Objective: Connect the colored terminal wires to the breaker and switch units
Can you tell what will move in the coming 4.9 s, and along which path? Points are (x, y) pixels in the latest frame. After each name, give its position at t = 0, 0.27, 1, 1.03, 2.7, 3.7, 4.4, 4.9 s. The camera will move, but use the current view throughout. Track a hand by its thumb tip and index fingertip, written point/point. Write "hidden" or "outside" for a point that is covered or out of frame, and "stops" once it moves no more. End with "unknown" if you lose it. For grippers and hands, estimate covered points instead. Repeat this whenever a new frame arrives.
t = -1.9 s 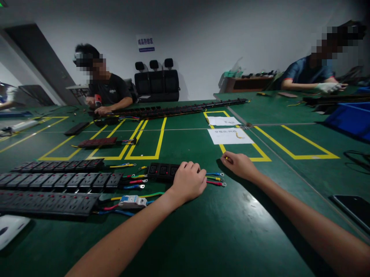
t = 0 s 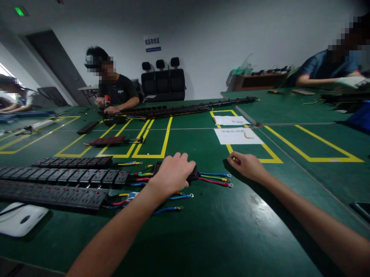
short black socket module with colored wires: (175, 170) (176, 169) (163, 151) (157, 150) (104, 151) (90, 151) stops
dark red socket module with wires and switch: (108, 141) (108, 141) (108, 141) (108, 141) (108, 141) (116, 138) (144, 140) (184, 156)
left hand: (186, 182)/(190, 169) (189, 181)/(197, 169) (169, 157)/(183, 146) (164, 156)/(177, 144) (133, 143)/(137, 137) (140, 135)/(137, 134) (169, 140)/(167, 140) (213, 170)/(212, 168)

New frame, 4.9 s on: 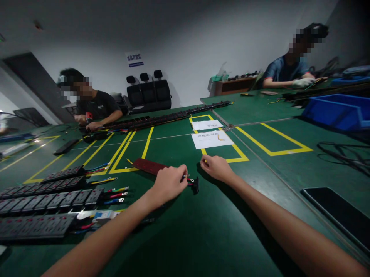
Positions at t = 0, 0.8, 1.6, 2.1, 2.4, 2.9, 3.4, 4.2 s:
dark red socket module with wires and switch: (153, 168) (152, 169) (144, 173) (142, 175) (141, 176) (144, 180) (143, 182) (143, 183)
left hand: (185, 177)/(185, 175) (160, 179)/(170, 167) (161, 179)/(168, 165) (160, 180)/(169, 167) (162, 180)/(168, 165) (167, 184)/(172, 167) (170, 187)/(174, 171) (170, 186)/(174, 173)
right hand: (203, 162)/(204, 164) (203, 163)/(204, 165) (202, 163)/(204, 166) (194, 183)/(191, 171) (193, 180)/(191, 165) (205, 181)/(199, 169) (197, 185)/(201, 189) (192, 187)/(196, 194)

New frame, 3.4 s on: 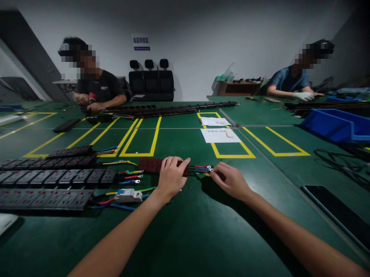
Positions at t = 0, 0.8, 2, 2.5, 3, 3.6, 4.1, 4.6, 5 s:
right hand: (212, 174)/(214, 178) (208, 175)/(210, 182) (206, 176)/(207, 183) (207, 178)/(207, 182) (211, 175)/(216, 182) (210, 175)/(217, 183) (211, 175)/(215, 181) (213, 175)/(218, 183) (213, 175)/(218, 184)

